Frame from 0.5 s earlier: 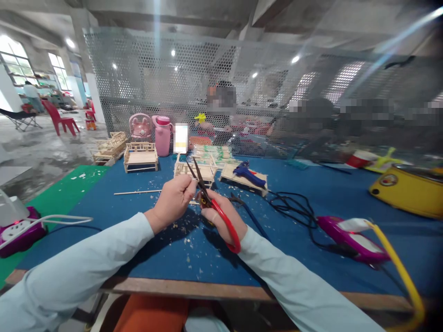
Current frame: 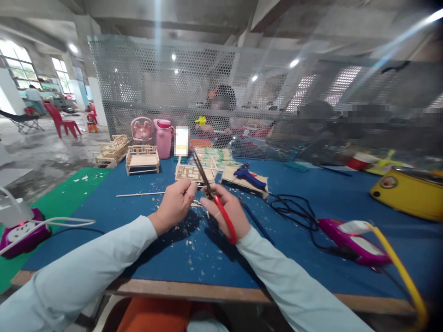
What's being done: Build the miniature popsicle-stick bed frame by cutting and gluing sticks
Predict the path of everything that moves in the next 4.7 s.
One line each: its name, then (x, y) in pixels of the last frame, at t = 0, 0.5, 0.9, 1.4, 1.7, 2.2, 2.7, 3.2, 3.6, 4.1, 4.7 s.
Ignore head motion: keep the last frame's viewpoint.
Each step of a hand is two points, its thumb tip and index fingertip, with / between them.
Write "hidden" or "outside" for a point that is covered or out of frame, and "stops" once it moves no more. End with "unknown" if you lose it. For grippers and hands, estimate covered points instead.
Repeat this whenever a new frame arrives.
red and yellow handled scissors: (210, 192) (249, 208) (278, 219) (278, 219) (278, 219) (278, 219) (278, 219) (271, 218) (268, 204) (207, 186) (212, 190)
short thin wooden stick: (198, 186) (213, 212) (210, 196) (205, 174) (204, 172) (204, 172) (199, 192) (200, 199) (200, 197) (200, 202) (198, 200)
left hand: (196, 184)/(191, 198) (212, 212)/(200, 222) (210, 196)/(200, 207) (197, 155)/(203, 154) (199, 168)/(207, 165) (201, 164)/(207, 161) (202, 189)/(204, 196) (205, 201)/(202, 203) (206, 200)/(203, 202) (204, 207)/(203, 201) (200, 195)/(200, 198)

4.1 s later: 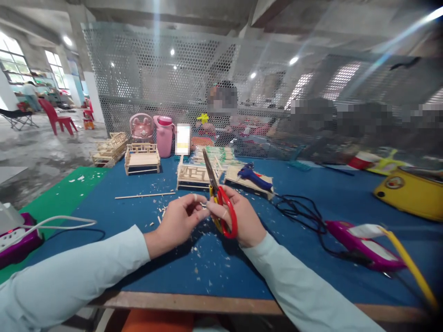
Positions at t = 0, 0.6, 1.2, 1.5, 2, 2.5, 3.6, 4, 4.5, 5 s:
red and yellow handled scissors: (216, 190) (221, 195) (238, 197) (222, 206) (216, 213) (217, 211) (217, 212) (217, 213) (218, 212) (228, 197)
short thin wooden stick: (205, 205) (204, 204) (204, 205) (204, 205) (200, 208) (198, 207) (196, 207) (197, 207) (203, 204) (203, 209)
left hand: (209, 211)/(208, 204) (206, 199)/(205, 201) (207, 207)/(202, 212) (206, 205)/(203, 207) (200, 210)/(202, 214) (199, 209)/(206, 207) (199, 209)/(205, 212) (199, 209)/(205, 209) (202, 207)/(205, 211) (203, 214)/(203, 219)
right hand: (206, 203)/(212, 194) (207, 204)/(210, 194) (221, 204)/(225, 195) (209, 218)/(213, 202) (205, 229)/(208, 207) (206, 233)/(208, 206) (204, 237)/(206, 203) (202, 236)/(204, 205) (206, 220)/(210, 211) (205, 205)/(211, 194)

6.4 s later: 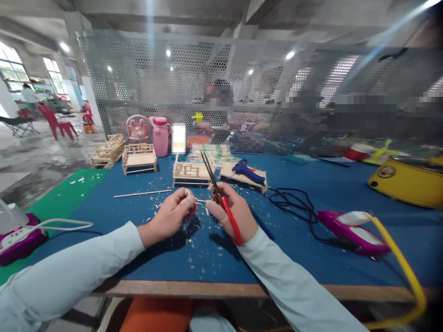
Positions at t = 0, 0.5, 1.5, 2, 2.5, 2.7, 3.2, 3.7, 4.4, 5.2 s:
red and yellow handled scissors: (219, 194) (207, 201) (206, 205) (251, 209) (283, 221) (295, 220) stops
miniature stick bed frame with tall posts: (193, 173) (193, 173) (193, 173) (193, 173) (193, 173) (193, 173) (193, 173) (195, 170) (196, 162) (202, 167)
short thin wooden stick: (199, 200) (194, 198) (195, 189) (201, 206) (204, 212) (211, 197) (206, 173) (203, 174) (218, 164) (217, 169)
left hand: (196, 195)/(193, 205) (191, 191)/(190, 208) (196, 186)/(185, 206) (203, 204)/(193, 219) (206, 212)/(195, 227) (211, 197)/(201, 210) (208, 176)/(201, 187) (202, 153)/(194, 164) (194, 155)/(199, 153) (205, 174)/(198, 168)
right hand: (204, 202)/(208, 191) (201, 222)/(197, 201) (217, 208)/(195, 215) (238, 219)/(243, 204) (279, 214)/(273, 213) (220, 193)/(216, 196) (206, 174)/(207, 174) (202, 174)/(204, 173) (218, 165)/(220, 165) (216, 169)/(220, 169)

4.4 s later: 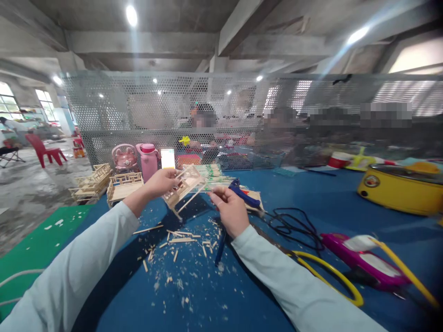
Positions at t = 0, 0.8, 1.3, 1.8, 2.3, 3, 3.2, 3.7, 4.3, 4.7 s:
miniature stick bed frame with tall posts: (186, 189) (193, 194) (193, 200) stops
short thin wooden stick: (208, 192) (208, 197) (204, 198) (193, 211) (190, 206) (189, 206) stops
left hand: (182, 184)/(188, 181) (196, 203)/(188, 196) (192, 199)/(195, 197) (192, 210)/(193, 201) (190, 211)/(192, 199) (188, 209)/(191, 208) (186, 208)/(188, 215) (185, 208)/(187, 213) (185, 207)/(188, 212) (188, 210)/(190, 204)
right hand: (208, 193)/(210, 192) (206, 197)/(211, 196) (205, 196)/(208, 198) (195, 208)/(201, 203) (192, 203)/(192, 205) (189, 204)/(188, 204) (189, 205)/(187, 204) (194, 206)/(189, 203) (188, 205)/(185, 204) (189, 206)/(186, 206)

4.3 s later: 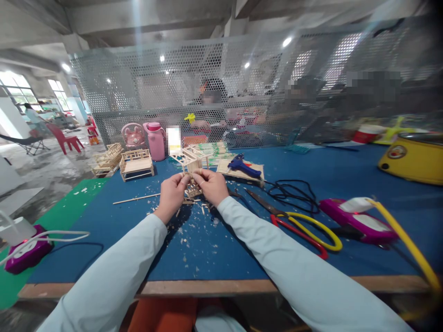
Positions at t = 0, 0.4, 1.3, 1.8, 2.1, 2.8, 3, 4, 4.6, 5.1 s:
miniature stick bed frame with tall posts: (194, 169) (194, 168) (195, 173) (195, 173) (195, 173) (197, 178) (197, 180) (180, 170) stops
blue hot glue gun: (242, 166) (242, 166) (242, 166) (242, 166) (242, 166) (238, 164) (239, 164) (201, 172) stops
short thin wooden stick: (191, 175) (191, 173) (197, 182) (191, 187) (221, 164) hidden hidden hidden hidden hidden
left hand: (189, 176)/(192, 181) (191, 178)/(194, 174) (183, 179)/(187, 177) (191, 190)/(192, 186) (172, 173)/(175, 170) (208, 160)/(199, 152) (214, 164)/(202, 158) (164, 167)/(164, 175) stops
right hand: (192, 174)/(189, 174) (192, 175)/(190, 176) (197, 181)/(196, 183) (191, 189)/(191, 192) (218, 167)/(217, 162) (235, 171)/(243, 167) (234, 172)/(242, 167) (203, 178)/(203, 190) (201, 181)/(206, 193) (202, 180)/(208, 192)

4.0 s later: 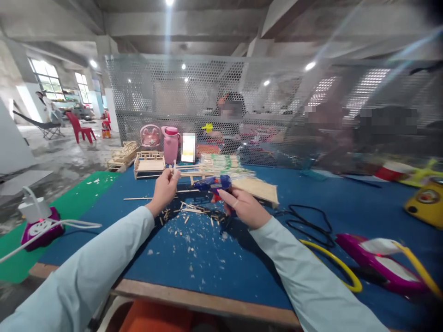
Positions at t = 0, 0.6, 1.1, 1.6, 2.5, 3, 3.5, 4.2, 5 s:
miniature stick bed frame with tall posts: (194, 177) (194, 178) (195, 178) (195, 178) (195, 177) (199, 180) (202, 183) (200, 179) (200, 179)
blue hot glue gun: (219, 184) (214, 186) (216, 186) (215, 186) (215, 185) (260, 164) (244, 179) (246, 184) (246, 184)
short thin wooden stick: hidden hidden hidden hidden hidden hidden hidden (223, 174) (188, 194)
left hand: (178, 172)/(176, 179) (179, 173)/(178, 179) (179, 174)/(178, 180) (179, 173)/(177, 180) (179, 174)/(177, 180) (181, 176)/(181, 181) (185, 180)/(185, 183) (171, 177)/(174, 168) (179, 189)/(178, 178)
right hand: (218, 190)/(215, 201) (215, 192)/(218, 205) (216, 192)/(220, 205) (214, 192)/(219, 205) (214, 192)/(219, 203) (251, 172)/(251, 168) (241, 180)/(243, 171) (223, 174)/(218, 175) (193, 187)/(192, 189)

